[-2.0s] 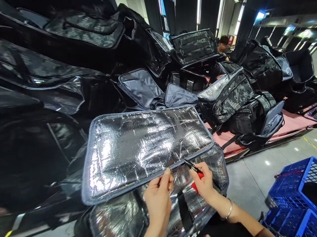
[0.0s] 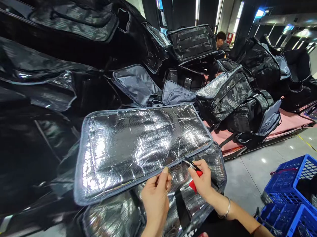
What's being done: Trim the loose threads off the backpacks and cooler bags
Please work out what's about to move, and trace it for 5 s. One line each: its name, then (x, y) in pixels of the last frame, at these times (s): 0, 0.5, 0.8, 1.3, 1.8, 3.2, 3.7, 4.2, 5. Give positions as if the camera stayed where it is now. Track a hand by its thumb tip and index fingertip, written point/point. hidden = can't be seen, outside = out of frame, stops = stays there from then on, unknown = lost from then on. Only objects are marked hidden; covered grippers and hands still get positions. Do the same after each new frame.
red and black thread snips: (194, 168) (194, 168) (194, 170) (188, 172) (186, 172) (186, 172) (182, 153) (180, 142) (171, 145)
camouflage cooler backpack with foil and gray lining: (150, 171) (150, 171) (150, 172) (151, 174) (151, 176) (152, 177) (150, 178) (153, 170) (152, 174)
left hand: (169, 169)/(168, 177) (169, 169)/(168, 176) (169, 168)/(168, 176) (169, 170)/(168, 176) (168, 170)/(168, 177) (169, 170)/(169, 178) (163, 163)/(164, 171) (160, 155)/(163, 153) (155, 150)/(158, 154)
right hand: (191, 169)/(193, 167) (192, 169)/(192, 165) (190, 171)/(190, 167) (184, 175)/(184, 170) (182, 175)/(181, 172) (182, 175)/(182, 171) (181, 155)/(179, 150) (175, 146)/(177, 146) (176, 142)/(174, 143)

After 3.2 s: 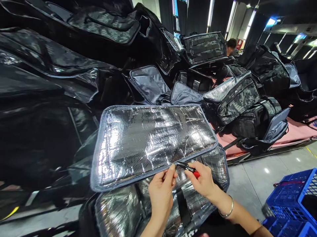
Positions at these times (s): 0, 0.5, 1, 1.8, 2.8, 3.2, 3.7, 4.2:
red and black thread snips: (191, 170) (188, 151) (186, 141) (178, 143) (179, 143) (173, 144) (183, 136) (185, 136)
left hand: (176, 166)/(174, 174) (171, 159)/(170, 167) (168, 151)/(170, 149) (163, 146)/(165, 150) (164, 146)/(165, 150) (165, 145)/(164, 152) (163, 144)/(165, 148) (174, 145)/(174, 145)
right hand: (187, 173)/(186, 169) (187, 153)/(185, 148) (181, 144)/(183, 144) (183, 141)/(181, 141) (182, 141)/(180, 140) (177, 142)/(175, 140) (180, 146)/(176, 138) (183, 142)/(184, 141)

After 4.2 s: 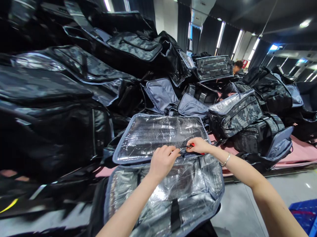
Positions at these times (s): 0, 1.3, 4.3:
red and black thread snips: (189, 145) (188, 145) (224, 133)
camouflage cooler backpack with foil and gray lining: (163, 172) (165, 172) (187, 120)
left hand: (178, 153)/(178, 153) (174, 161)/(174, 164) unknown
right hand: (187, 151)/(187, 150) (189, 147)/(189, 147) (213, 134)/(214, 136)

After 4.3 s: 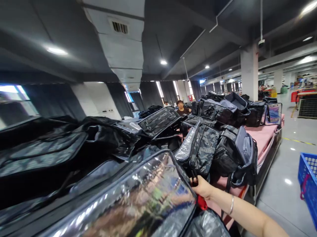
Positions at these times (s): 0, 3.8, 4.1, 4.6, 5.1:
red and black thread snips: (195, 181) hidden hidden outside hidden
camouflage cooler backpack with foil and gray lining: (144, 207) hidden hidden outside outside

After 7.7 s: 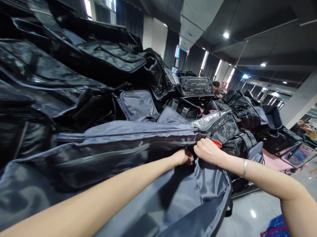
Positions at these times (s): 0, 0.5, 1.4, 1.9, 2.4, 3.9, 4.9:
red and black thread snips: (215, 144) (215, 144) (217, 145) (219, 146) (220, 145) (219, 144) (213, 135)
camouflage cooler backpack with foil and gray lining: (136, 181) (135, 182) (132, 186) (132, 187) (133, 189) (132, 191) (129, 191)
right hand: (198, 150)/(199, 151) (198, 151)/(199, 152) (200, 151)/(200, 152) (201, 151)/(201, 152) (201, 151)/(201, 153) (200, 150)/(201, 151) (205, 143)/(204, 131)

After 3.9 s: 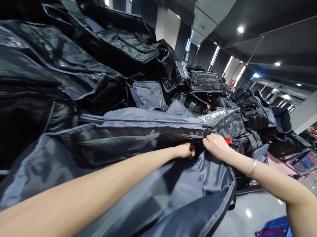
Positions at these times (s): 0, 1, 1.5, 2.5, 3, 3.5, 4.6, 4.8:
red and black thread snips: (226, 140) (221, 131) (213, 130) (210, 130) (206, 127) (207, 127) (190, 122) (190, 120)
camouflage cooler backpack with foil and gray lining: (141, 174) (139, 174) (145, 170) (144, 170) (148, 176) (151, 171) (145, 172) (149, 169)
left hand: (198, 156)/(194, 157) (193, 162)/(192, 161) (196, 153)/(193, 151) (195, 148)/(191, 150) (187, 146)/(189, 142) (128, 136)/(131, 138) (150, 126)/(150, 124) (165, 121)/(162, 123)
right hand: (207, 144)/(207, 145) (212, 138)/(212, 126) (210, 134)/(210, 136) (203, 132)/(207, 139) (201, 130)/(205, 137) (205, 129)/(206, 135) (189, 124)/(185, 124) (186, 124)/(187, 126)

